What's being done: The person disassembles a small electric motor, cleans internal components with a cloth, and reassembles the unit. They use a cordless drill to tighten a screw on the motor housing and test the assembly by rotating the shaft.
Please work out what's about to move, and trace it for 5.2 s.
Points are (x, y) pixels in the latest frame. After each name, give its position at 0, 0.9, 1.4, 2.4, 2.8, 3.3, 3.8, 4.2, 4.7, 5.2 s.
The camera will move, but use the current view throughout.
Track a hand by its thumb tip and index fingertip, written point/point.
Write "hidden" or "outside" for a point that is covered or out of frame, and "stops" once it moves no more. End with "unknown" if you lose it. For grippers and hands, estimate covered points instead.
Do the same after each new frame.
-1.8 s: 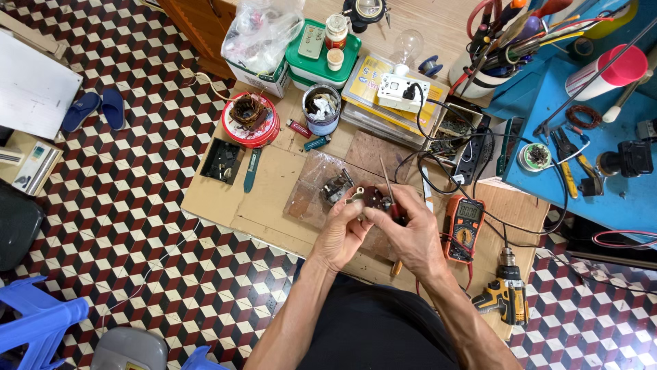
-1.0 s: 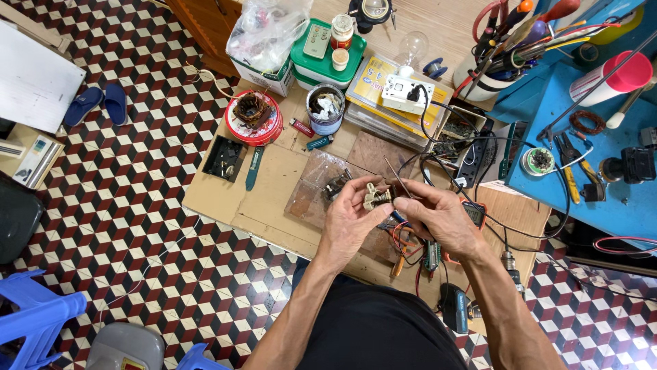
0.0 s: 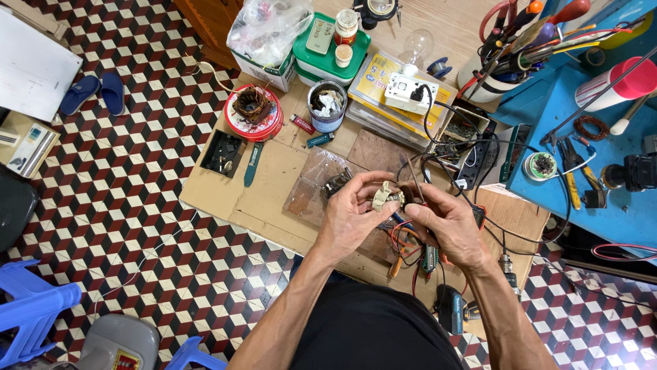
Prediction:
screwdriver with red and black handle: (423, 203) (395, 214) (389, 217) (378, 211) (395, 210) (408, 209) (410, 206) (414, 203) (415, 209) (421, 212)
cream three-lobed plastic piece: (382, 196) (325, 191) (316, 200) (311, 193) stops
small metal bracket with cream gear: (394, 197) (377, 205) (370, 206) (364, 202) (392, 206) (410, 205) (404, 203) (398, 201) (394, 198) (391, 206)
dark brown round contact plate: (407, 193) (383, 204) (377, 205) (369, 201) (399, 204) (414, 203) (411, 201) (406, 200) (402, 199) (399, 206)
left hand: (395, 207)/(389, 177) (327, 187)/(337, 185) (312, 201)/(313, 197) (326, 207)/(326, 193) (381, 220)/(380, 185) (397, 217)/(394, 197) (399, 219)/(394, 195) (386, 206)/(389, 195) (384, 202)/(388, 192) (382, 203)/(384, 200)
right hand: (411, 209)/(403, 188) (386, 203)/(376, 211) (382, 205)/(376, 211) (381, 200)/(361, 208) (419, 203)/(387, 202) (431, 203)/(404, 207) (426, 205)/(398, 194) (419, 204)/(398, 191) (408, 212)/(394, 193) (398, 220)/(400, 198)

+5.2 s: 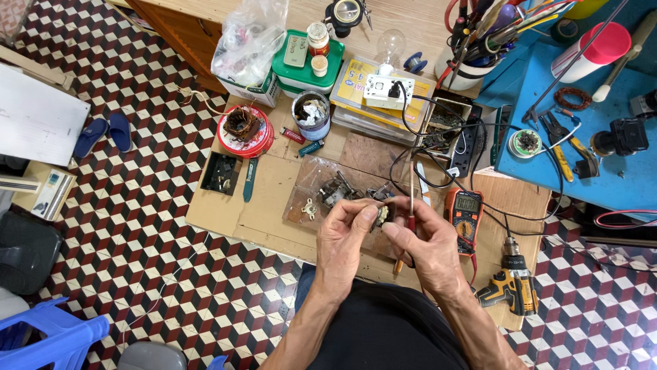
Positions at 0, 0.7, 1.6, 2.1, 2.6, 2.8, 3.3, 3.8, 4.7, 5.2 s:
screwdriver with red and black handle: (412, 217) (414, 217) (405, 213) (394, 207) (432, 193) (413, 206) (395, 230) (399, 207) (399, 212) (401, 220)
small metal bracket with cream gear: (381, 215) (386, 208) hidden hidden (335, 205) (335, 204) (341, 205) (364, 217) stops
dark brown round contact plate: (389, 214) (395, 210) (384, 209) (375, 208) (416, 183) (396, 198) (376, 202) hidden hidden hidden
left hand: (371, 213)/(374, 211) (381, 223)/(380, 205) (359, 209)/(372, 203) (359, 215)/(371, 208) (323, 204)/(332, 200) (324, 203)/(336, 198) (329, 207)/(337, 202) (352, 210)/(362, 215) stops
right hand: (389, 228)/(390, 205) (397, 223)/(392, 201) (367, 226)/(389, 202) (363, 224)/(380, 201) (403, 195)/(415, 181) (389, 207)/(389, 206) (378, 228)/(386, 230) (385, 204)/(376, 206) (380, 218)/(372, 209) (376, 228)/(377, 210)

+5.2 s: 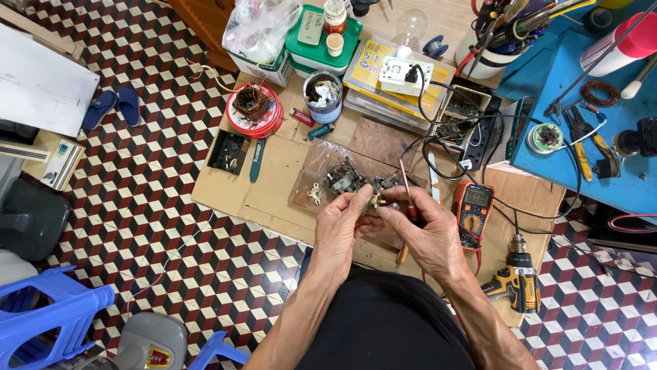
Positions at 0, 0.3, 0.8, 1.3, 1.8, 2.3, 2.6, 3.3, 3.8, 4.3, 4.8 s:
screwdriver with red and black handle: (412, 207) (414, 209) (418, 213) (408, 205) (407, 206) (407, 205) (410, 202) (421, 234) (427, 252) (397, 249) (391, 219)
small metal bracket with cream gear: (376, 199) (378, 200) (382, 202) (375, 201) (375, 205) (376, 206) (381, 208) (307, 203) (294, 185) (320, 172) (325, 169)
left hand: (364, 191)/(370, 201) (366, 192)/(373, 200) (368, 193)/(376, 201) (365, 202)/(376, 197) (367, 207)/(375, 208) (370, 208)/(379, 213) (371, 211)/(380, 212) (299, 198)/(308, 203) (290, 174)/(296, 175) (325, 179)/(322, 168) (310, 171)/(307, 155)
right hand: (384, 213)/(387, 195) (389, 213)/(391, 197) (389, 215)/(393, 196) (394, 204)/(384, 197) (392, 206)/(384, 199) (401, 198)/(389, 201) (394, 196)/(387, 201) (389, 226)/(387, 214) (413, 249)/(416, 239) (385, 239)/(386, 240) (387, 210)/(397, 213)

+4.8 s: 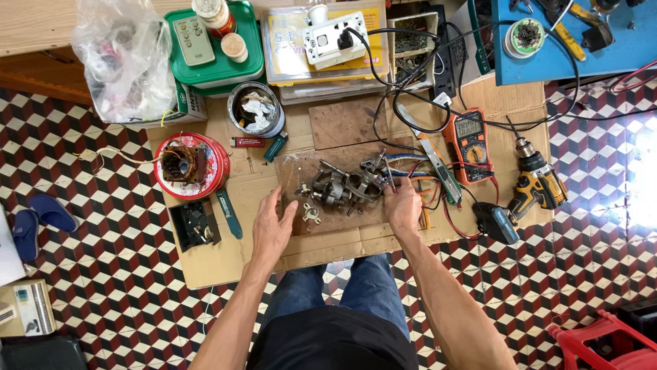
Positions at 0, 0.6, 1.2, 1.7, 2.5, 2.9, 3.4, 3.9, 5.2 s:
screwdriver with red and black handle: (394, 191) (402, 215) (420, 268) (413, 257) (410, 253) (409, 254) (406, 252) (358, 250) (382, 253)
dark brown round contact plate: (387, 182) (396, 243) (366, 253) (364, 247) (361, 244) (360, 245) (359, 244) hidden hidden
left hand: (294, 204)/(278, 186) (373, 231)/(393, 239) (343, 252)/(364, 244) (346, 250)/(360, 231) (343, 251)/(358, 233) (344, 250)/(358, 233) (342, 247)/(356, 236) (284, 248)/(292, 234) (292, 228)/(294, 222)
right hand: (387, 186)/(396, 182) (403, 267)/(411, 264) (397, 262)/(387, 250) (388, 251)/(383, 245) (385, 246)/(381, 241) (383, 248)/(380, 243) (383, 246)/(378, 244) (333, 250)/(330, 247) (362, 251)/(362, 237)

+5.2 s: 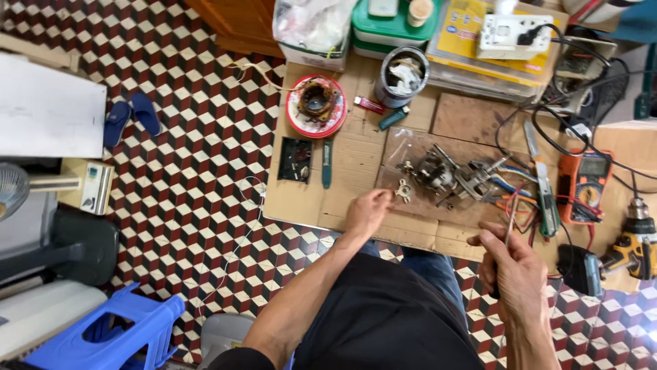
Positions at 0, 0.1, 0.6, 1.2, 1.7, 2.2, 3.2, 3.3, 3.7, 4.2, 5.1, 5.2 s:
screwdriver with red and black handle: (505, 247) (507, 249) (503, 252) (478, 232) (483, 228) hidden hidden hidden hidden hidden hidden hidden
round beige knob: hidden hidden (303, 167) (396, 184) (449, 219) (433, 196) (396, 179) (404, 164) (477, 134) (488, 167) (544, 175) (535, 176)
crumpled white cloth: (403, 77) (403, 77) (403, 77) (403, 77) (403, 77) (403, 77) (403, 87) (419, 89) (491, 122) (484, 139) (534, 154) (529, 162)
left hand: (390, 198)/(390, 194) (373, 192)/(371, 187) (307, 170)/(301, 164) (383, 188)/(387, 180) (440, 220)/(445, 206) (426, 191)/(437, 189) (390, 180)/(394, 168) (398, 168)/(399, 154) (472, 141)/(470, 119) (483, 152)/(494, 148) (549, 149)/(551, 157) (541, 147)/(546, 155)
right hand: (488, 237)/(484, 226) (490, 237)/(485, 228) (486, 240)/(481, 232) (462, 231)/(453, 221) (464, 225)/(454, 227) (515, 218)/(499, 223) (414, 84)/(420, 80) (430, 89)/(436, 87) (527, 134)/(520, 105) (525, 154)/(519, 131) (654, 143)/(641, 135) (627, 147)/(611, 134)

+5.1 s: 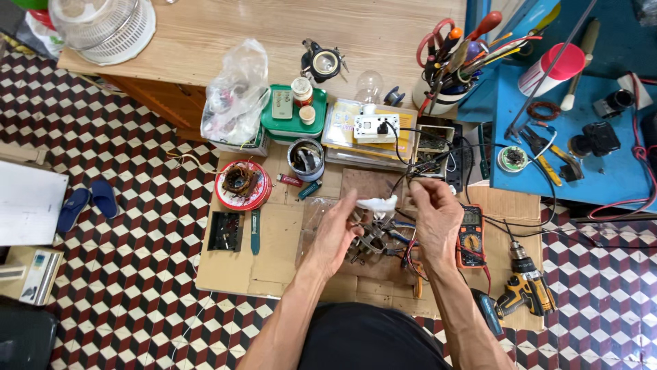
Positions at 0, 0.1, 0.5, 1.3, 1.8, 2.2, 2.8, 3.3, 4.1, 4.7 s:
round beige knob: (358, 216) (353, 218) (343, 209) (349, 212) (352, 211) (355, 210) (357, 207) (350, 201) (340, 190) (342, 197)
crumpled white cloth: (377, 205) (375, 211) (367, 211) (351, 214) (366, 202) (376, 195) (361, 205) (350, 194) (354, 214) (372, 197)
left hand: (353, 197)/(362, 203) (350, 196)/(359, 202) (336, 191)/(347, 195) (340, 203)/(346, 192) (356, 206)/(357, 195) (347, 206)/(356, 201) (352, 206)/(355, 198) (352, 207)/(354, 201) (325, 190)/(339, 182) (327, 193)/(343, 184)
right hand: (412, 186)/(410, 182) (396, 190)/(394, 184) (370, 212)/(370, 205) (354, 214)/(354, 196) (365, 203)/(367, 199) (376, 193)/(371, 191) (363, 211)/(363, 205) (361, 208)/(359, 199) (367, 223)/(361, 210) (385, 205)/(381, 197)

